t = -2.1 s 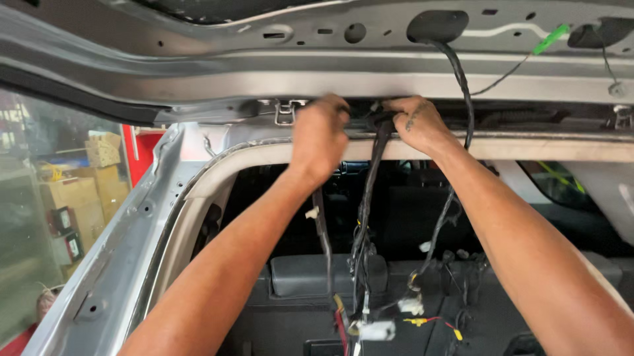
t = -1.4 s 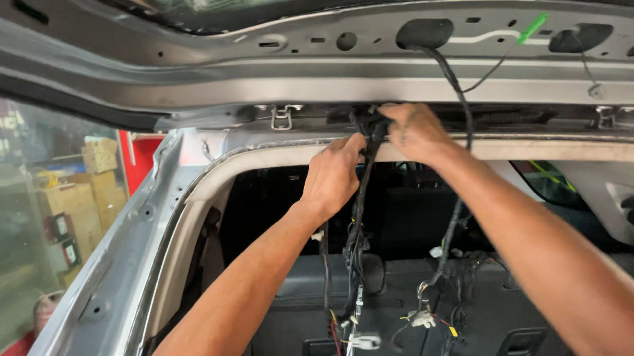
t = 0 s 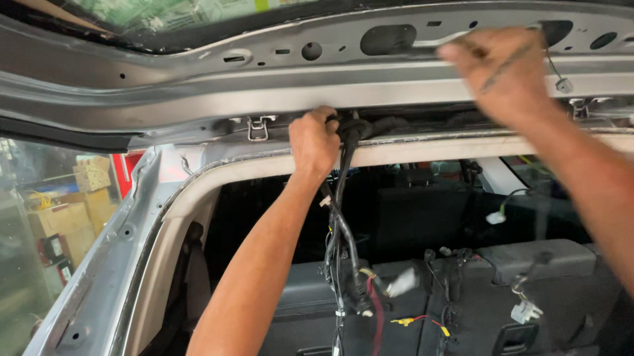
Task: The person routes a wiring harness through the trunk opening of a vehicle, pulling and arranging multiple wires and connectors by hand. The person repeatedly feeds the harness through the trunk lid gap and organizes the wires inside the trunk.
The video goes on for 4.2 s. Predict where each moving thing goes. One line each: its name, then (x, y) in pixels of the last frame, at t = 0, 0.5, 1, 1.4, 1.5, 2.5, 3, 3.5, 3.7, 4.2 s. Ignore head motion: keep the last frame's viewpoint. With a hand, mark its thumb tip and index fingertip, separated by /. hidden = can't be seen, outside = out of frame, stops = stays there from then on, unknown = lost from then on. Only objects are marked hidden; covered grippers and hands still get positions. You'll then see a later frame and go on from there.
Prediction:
left hand: (331, 122)/(333, 113) (331, 127)/(329, 119) (327, 123)/(326, 115) (326, 137)/(324, 109) (324, 141)/(328, 107) (335, 140)/(328, 122) (314, 123)/(314, 110) (330, 120)/(326, 117) (327, 133)/(322, 138) (327, 115)/(334, 111)
right hand: (457, 61)/(457, 61) (394, 49)/(399, 71) (410, 51)/(402, 52) (393, 48)/(391, 63) (393, 44)/(388, 57) (428, 58)/(420, 50) (448, 65)/(436, 62) (471, 63)/(470, 67) (459, 89)/(449, 71) (474, 58)/(476, 53)

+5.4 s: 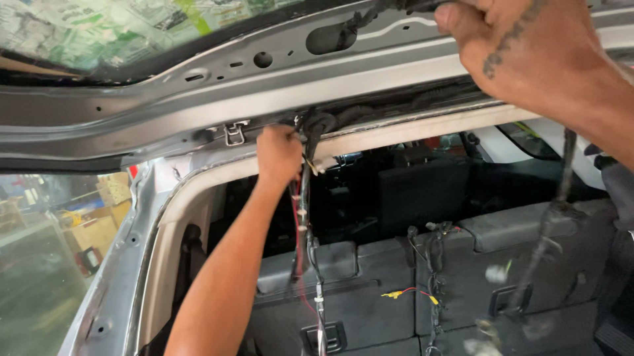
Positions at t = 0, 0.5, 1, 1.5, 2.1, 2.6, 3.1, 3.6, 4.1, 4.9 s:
black wiring harness: (305, 188) (305, 179) (308, 190) (309, 189) (314, 191) (304, 191) (314, 186) (309, 197) (295, 206) (321, 194)
left hand: (294, 136)/(296, 136) (282, 116)/(281, 115) (283, 168)/(277, 152) (276, 148)/(276, 134) (278, 159)/(271, 124) (255, 194)/(240, 175) (311, 200)/(308, 172) (355, 211)/(356, 187) (325, 350)/(328, 290) outside
right hand: (467, 33)/(460, 41) (457, 38)/(451, 9) (499, 177)/(478, 151) (529, 141)/(516, 136) (564, 225)/(556, 203) (536, 230)/(529, 200) (461, 267)/(464, 225) (405, 253)/(404, 218) (372, 34)/(363, 45) (407, 223)/(404, 220)

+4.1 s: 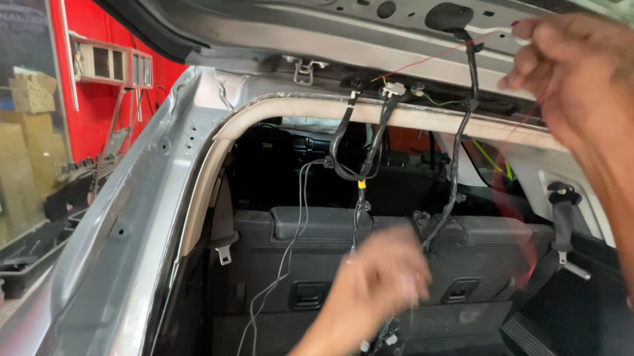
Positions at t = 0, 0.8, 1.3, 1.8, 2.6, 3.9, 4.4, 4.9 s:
black wiring harness: (369, 158) (365, 159) (376, 156) (369, 154) (370, 162) (380, 182) (365, 177) (372, 163)
left hand: (411, 280)/(410, 234) (449, 333)/(450, 313) (331, 186)/(331, 176) (308, 187)/(311, 169) (323, 175)/(326, 178) (382, 166)/(389, 166) (364, 352)/(372, 333) (312, 173)/(312, 163)
right hand: (540, 25)/(519, 31) (442, 202)/(435, 200) (458, 127)/(457, 112) (357, 184)/(365, 162) (390, 162)/(385, 154) (403, 234)/(402, 233) (386, 247)/(365, 231) (427, 123)/(423, 97)

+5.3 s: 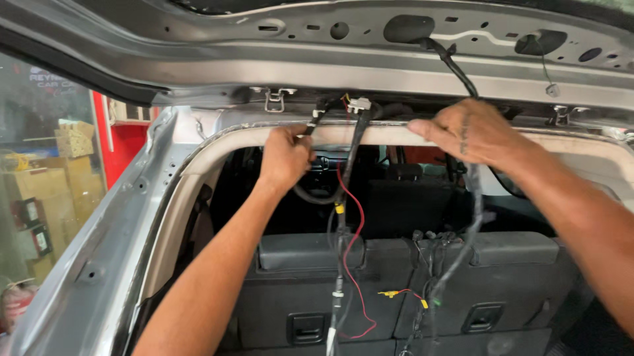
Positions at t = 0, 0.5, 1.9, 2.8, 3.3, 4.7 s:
left hand: (308, 137)/(308, 128) (312, 131)/(314, 124) (311, 108)/(317, 96) (325, 99)/(323, 98) (327, 113)/(325, 107) (333, 102)/(344, 98)
right hand: (420, 131)/(447, 143) (443, 47)/(442, 61) (367, 100)/(376, 107) (372, 106)/(364, 100) (371, 108)/(358, 92) (369, 110)/(362, 99)

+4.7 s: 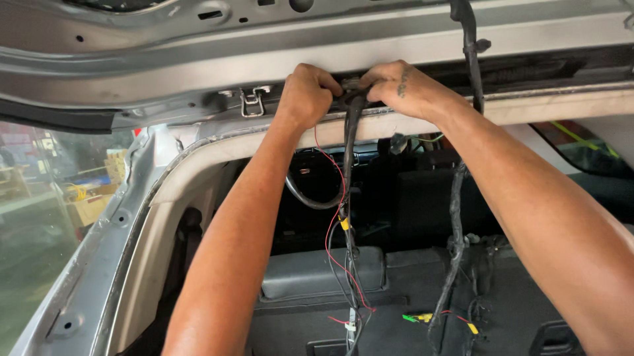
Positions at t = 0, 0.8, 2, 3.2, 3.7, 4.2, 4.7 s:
black wiring harness: (348, 173) (345, 174) (346, 177) (348, 172) (347, 172) (329, 172) (330, 173)
left hand: (326, 93)/(341, 86) (335, 102)/(344, 99) (326, 99)/(340, 83) (320, 107)/(324, 90) (301, 135)/(301, 129) (303, 105)/(304, 99) (310, 93)/(305, 88)

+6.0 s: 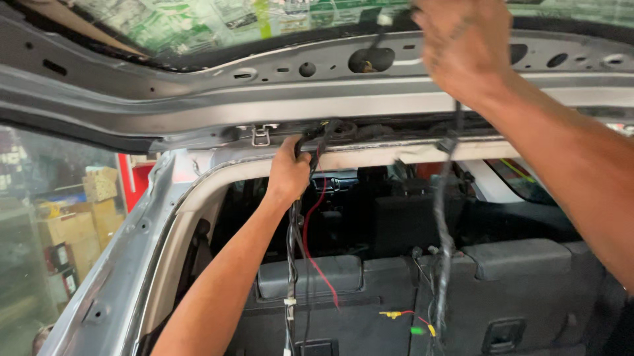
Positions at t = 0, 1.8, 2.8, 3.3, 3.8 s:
black wiring harness: (300, 188) (349, 164) (382, 160) (335, 215) outside
left hand: (308, 152)/(300, 132) (331, 188)/(340, 158) (363, 184)/(376, 155) (342, 279)/(324, 251) outside/(300, 353)
right hand: (449, 10)/(445, 19) (485, 41)/(493, 36) (476, 140)/(460, 117) (472, 166)/(467, 126) unknown

